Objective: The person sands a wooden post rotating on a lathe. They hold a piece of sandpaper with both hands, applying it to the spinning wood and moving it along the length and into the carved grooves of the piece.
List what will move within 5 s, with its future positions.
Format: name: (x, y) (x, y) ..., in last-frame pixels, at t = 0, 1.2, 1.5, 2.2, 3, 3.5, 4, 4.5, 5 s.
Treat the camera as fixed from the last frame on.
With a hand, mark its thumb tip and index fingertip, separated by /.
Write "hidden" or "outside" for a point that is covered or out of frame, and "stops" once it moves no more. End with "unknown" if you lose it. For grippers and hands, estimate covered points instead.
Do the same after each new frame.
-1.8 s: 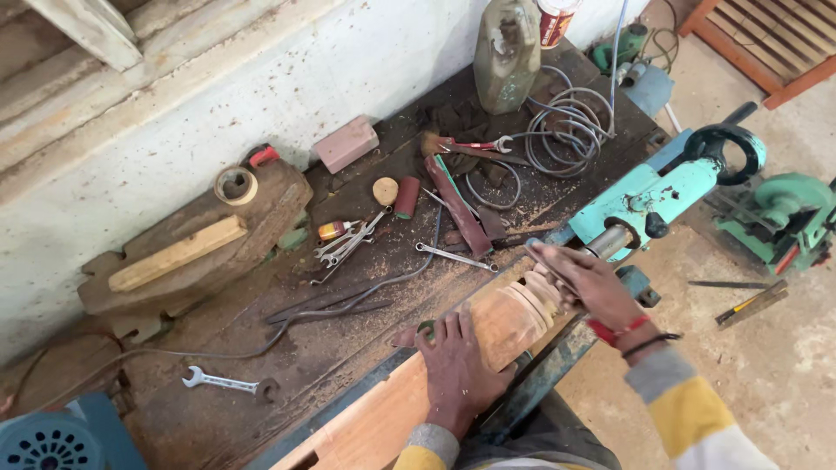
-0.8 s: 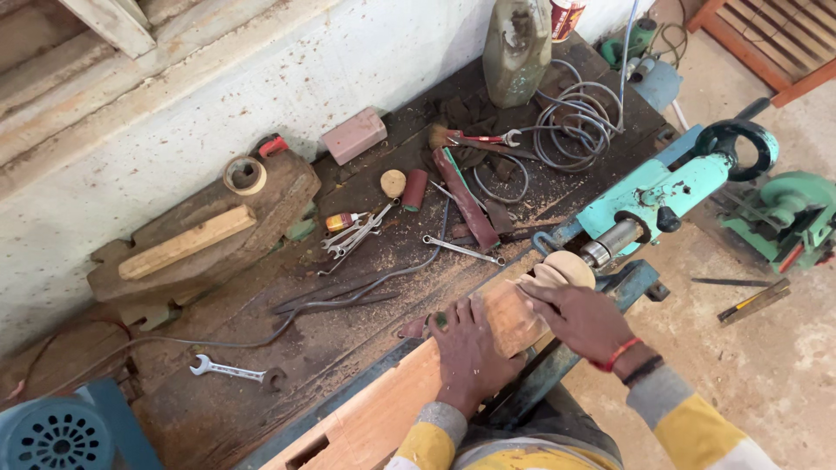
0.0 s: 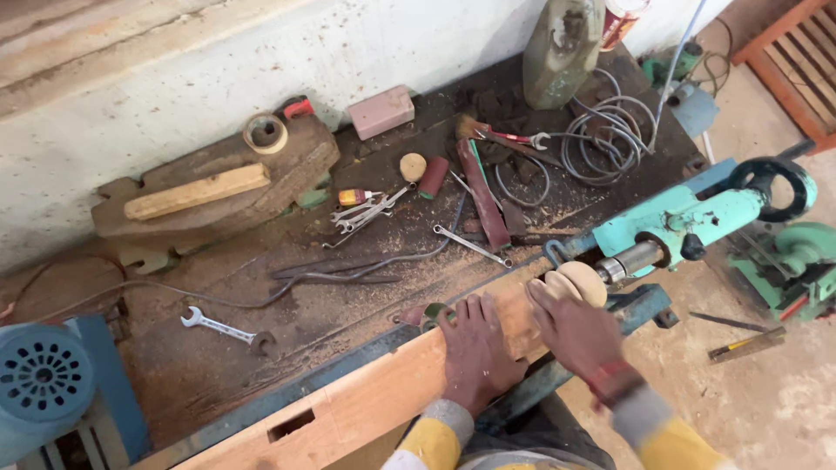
long wooden post with carved end: (355, 409) (373, 399) (365, 391) (381, 383) (366, 382) (327, 400) (319, 398) (333, 395) (321, 400)
folded reddish-brown sandpaper: (537, 289) (556, 302) (549, 290) (542, 318) (541, 306) (535, 285) (537, 285) (531, 293) (534, 303)
left hand: (525, 360)/(484, 298) (526, 329)/(488, 299) (519, 321)/(487, 295) (503, 325)/(498, 306) (511, 321)/(499, 302) (499, 304)/(513, 291) (507, 285)/(506, 287) (510, 281)/(504, 289) (506, 283)/(499, 294)
right hand: (537, 311)/(532, 288) (539, 338)/(561, 292) (531, 335)/(556, 290) (523, 352)/(552, 302) (525, 332)/(554, 285) (522, 324)/(543, 278) (522, 319)/(536, 286) (524, 324)/(534, 284) (537, 333)/(538, 296)

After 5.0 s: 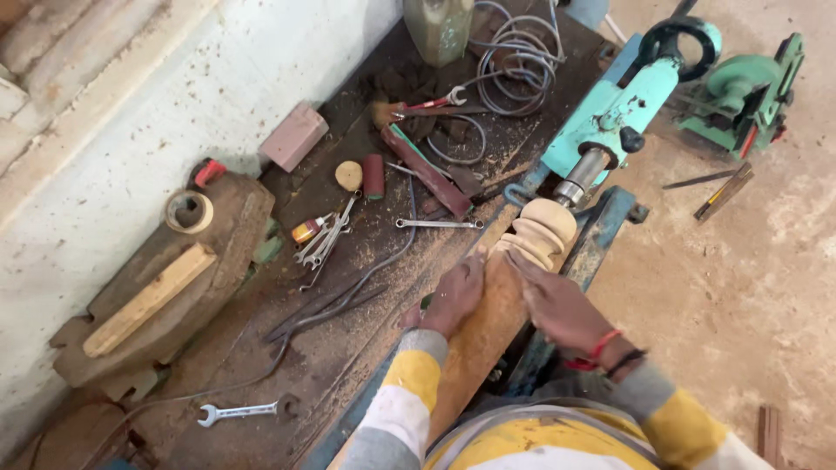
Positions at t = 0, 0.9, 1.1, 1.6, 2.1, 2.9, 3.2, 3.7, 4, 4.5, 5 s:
long wooden post with carved end: (359, 441) (402, 449) (399, 449) (391, 429) stops
folded reddish-brown sandpaper: (513, 257) (530, 252) (532, 255) (511, 241) (507, 242) (514, 248) (518, 252) (497, 234) (497, 236) (519, 255) (497, 238)
left hand: (481, 250)/(481, 260) (544, 335)/(481, 264) (526, 329)/(472, 265) (525, 326)/(471, 266) (521, 324)/(470, 262) (527, 311)/(471, 259) stops
right hand: (528, 284)/(515, 248) (534, 262)/(525, 247) (530, 267)/(518, 252) (529, 263)/(506, 248) (527, 259)/(503, 245) (524, 259)/(500, 247) (527, 261)/(501, 248) (516, 249)/(498, 238) (514, 253)/(498, 241) (531, 267)/(503, 253) (519, 258)/(499, 247)

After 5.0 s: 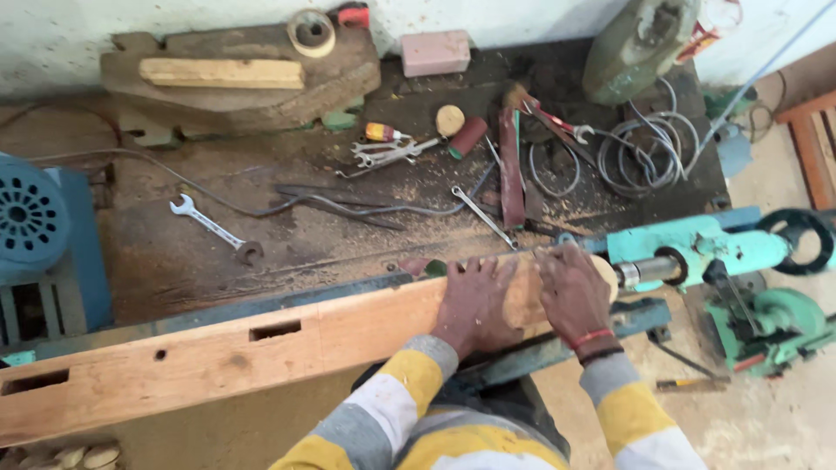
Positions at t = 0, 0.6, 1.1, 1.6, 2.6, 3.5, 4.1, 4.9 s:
folded reddish-brown sandpaper: (545, 257) (551, 270) (546, 274) (549, 266) (550, 274) (548, 269) (546, 259) (552, 275)

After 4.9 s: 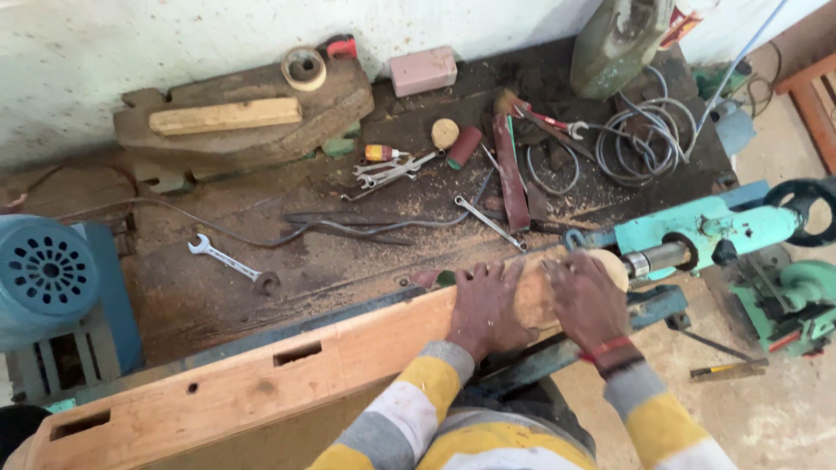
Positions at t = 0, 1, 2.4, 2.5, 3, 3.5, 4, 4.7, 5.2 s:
folded reddish-brown sandpaper: (555, 266) (552, 256) (552, 261) (556, 259) (551, 248) (551, 269) (549, 253) (551, 245) (555, 262)
right hand: (555, 280)/(548, 264) (552, 280)/(545, 256) (550, 269)/(550, 259) (553, 269)/(550, 262) (552, 268)/(546, 250) (549, 277)/(542, 263) (548, 267)/(543, 253) (551, 263)/(549, 253) (552, 272)/(544, 258)

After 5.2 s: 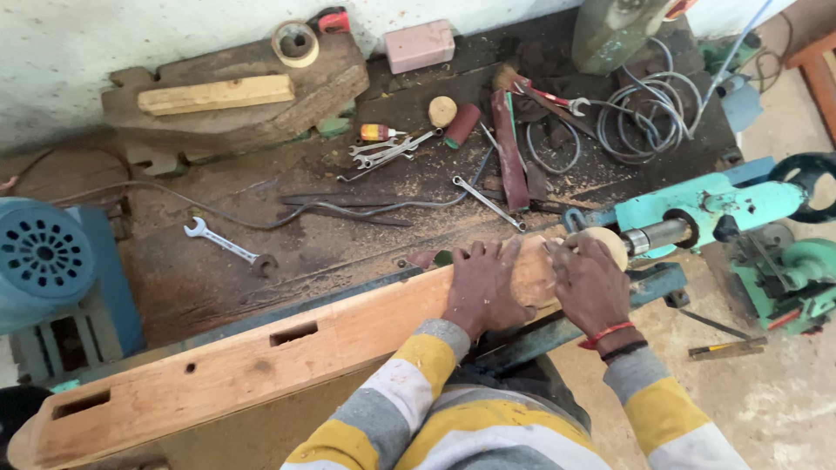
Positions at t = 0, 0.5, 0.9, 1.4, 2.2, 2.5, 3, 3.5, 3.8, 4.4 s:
right hand: (552, 258)/(544, 244) (554, 260)/(551, 244) (553, 255)/(549, 241) (557, 265)/(551, 250) (558, 263)/(554, 245) (565, 273)/(554, 252) (555, 252)/(552, 241) (565, 265)/(561, 250) (562, 260)/(562, 254) (554, 254)/(556, 243)

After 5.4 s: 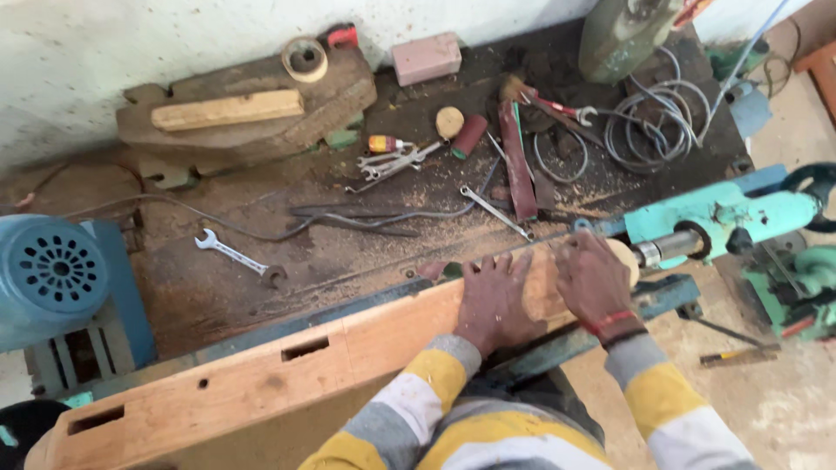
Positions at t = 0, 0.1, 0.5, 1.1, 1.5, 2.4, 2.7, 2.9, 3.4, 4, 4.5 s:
folded reddish-brown sandpaper: (563, 248) (566, 255) (565, 262) (562, 243) (566, 262) (562, 251) (562, 256) (568, 265) (564, 251) (566, 263) (624, 256)
left hand: (542, 326)/(524, 251) (542, 331)/(525, 255) (542, 328)/(524, 252) (542, 332)/(525, 254) (546, 334)/(526, 258) (544, 333)/(525, 256) (542, 329)/(522, 253) (545, 335)/(524, 257) (541, 330)/(522, 253) (538, 331)/(524, 252) (545, 309)/(508, 259)
right hand: (563, 274)/(561, 264) (564, 270)/(562, 258) (566, 284)/(555, 259) (560, 271)/(557, 255) (565, 275)/(560, 259) (564, 281)/(560, 265) (567, 278)/(556, 259) (572, 285)/(558, 265) (564, 270)/(565, 257) (561, 271)/(558, 260) (641, 239)/(618, 236)

